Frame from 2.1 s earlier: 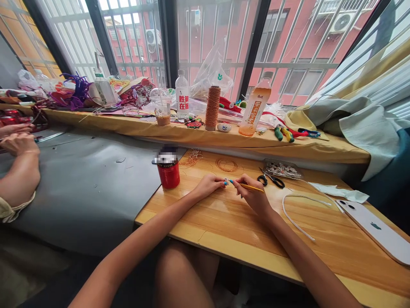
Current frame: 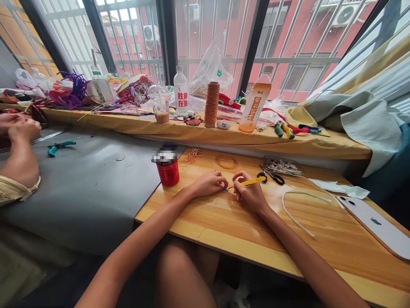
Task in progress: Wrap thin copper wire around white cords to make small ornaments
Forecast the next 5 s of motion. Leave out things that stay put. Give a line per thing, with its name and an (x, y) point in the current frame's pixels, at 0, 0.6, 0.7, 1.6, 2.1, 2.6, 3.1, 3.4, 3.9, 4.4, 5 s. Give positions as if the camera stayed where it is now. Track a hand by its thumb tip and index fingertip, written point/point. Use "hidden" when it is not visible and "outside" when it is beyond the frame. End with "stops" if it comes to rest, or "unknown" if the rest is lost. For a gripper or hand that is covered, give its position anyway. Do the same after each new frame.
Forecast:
yellow tweezers: (248, 182) (247, 182) (247, 183) (250, 182) (248, 183) (245, 186) (257, 183) (245, 186) (332, 173) (247, 177) (190, 180)
left hand: (224, 186)/(227, 188) (225, 187)/(228, 190) (225, 187)/(228, 190) (221, 185)/(226, 189) (222, 185)/(227, 190) (223, 186)/(228, 190) (225, 189)/(226, 185) (228, 183)/(230, 176) (222, 175)/(224, 166) (223, 177)/(225, 170) (224, 178)/(224, 177)
right hand: (234, 182)/(234, 180) (233, 183)/(233, 180) (232, 183)/(232, 181) (235, 182)/(237, 181) (234, 182)/(235, 182) (233, 183)/(234, 186) (241, 173)/(235, 174) (231, 179)/(227, 181) (316, 167)/(313, 164) (283, 166)/(276, 156) (301, 160)/(301, 153)

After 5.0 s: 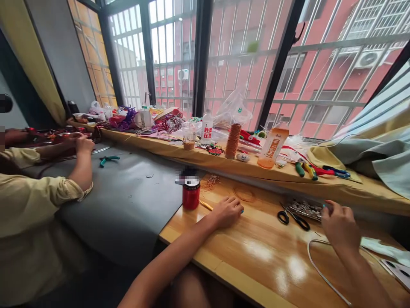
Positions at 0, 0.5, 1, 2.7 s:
white cord: (309, 248) (292, 253) (237, 257) (224, 278)
left hand: (241, 212)/(241, 212) (241, 216)/(242, 214) (257, 288)/(260, 263) unknown
right hand: (325, 207)/(324, 200) (293, 291)/(283, 273) (266, 294)/(258, 267) (212, 283)/(215, 247)

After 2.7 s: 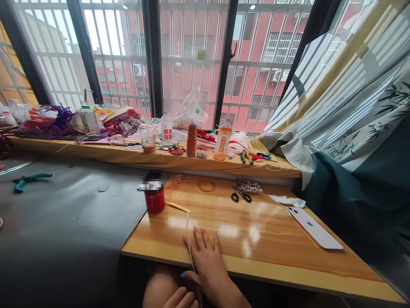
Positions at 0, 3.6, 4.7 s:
white cord: (192, 258) (185, 231) (201, 251)
right hand: (181, 268)/(182, 236) (213, 201)/(207, 206) (219, 200)/(214, 206)

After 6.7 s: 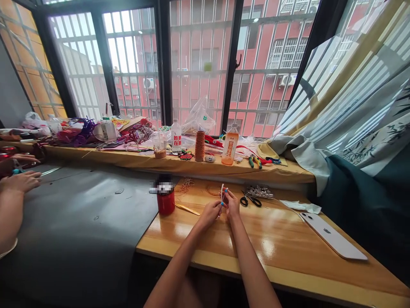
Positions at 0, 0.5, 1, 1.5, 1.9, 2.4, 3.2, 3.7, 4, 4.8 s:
right hand: (225, 191)/(225, 188) (223, 192)/(223, 188) (222, 192)/(222, 188) (222, 192)/(221, 187) (224, 190)/(221, 188) (221, 191)/(220, 188) (229, 190)/(229, 188) (236, 191)/(236, 189) (237, 192)/(238, 190) (242, 190)/(242, 187)

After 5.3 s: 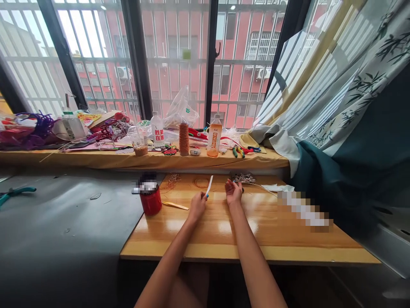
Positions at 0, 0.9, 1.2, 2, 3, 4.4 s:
white cord: (209, 188) (205, 182) (203, 183) (200, 185) (197, 183) (198, 187)
left hand: (206, 196)/(208, 198) (205, 195)/(206, 198) (204, 195)/(206, 200) (201, 192)/(204, 194) (197, 185)/(196, 186) (197, 189)/(202, 184)
right hand: (231, 178)/(232, 175) (204, 185)/(201, 184) (204, 186)/(200, 185) (202, 188)/(199, 185) (198, 192)/(195, 192) (202, 187)/(200, 188)

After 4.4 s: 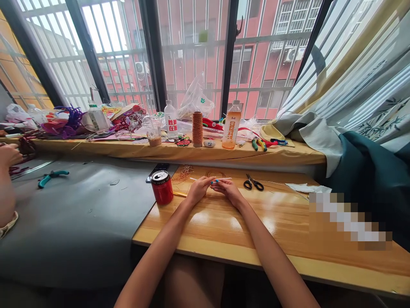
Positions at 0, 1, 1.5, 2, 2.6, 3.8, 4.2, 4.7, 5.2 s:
right hand: (216, 181)/(214, 182) (215, 180)/(215, 180) (216, 181)/(217, 182) (217, 178)/(218, 176) (216, 182)/(214, 184) (216, 181)/(213, 183) (212, 182)/(210, 184) (212, 183)/(208, 184) (209, 184)/(205, 185)

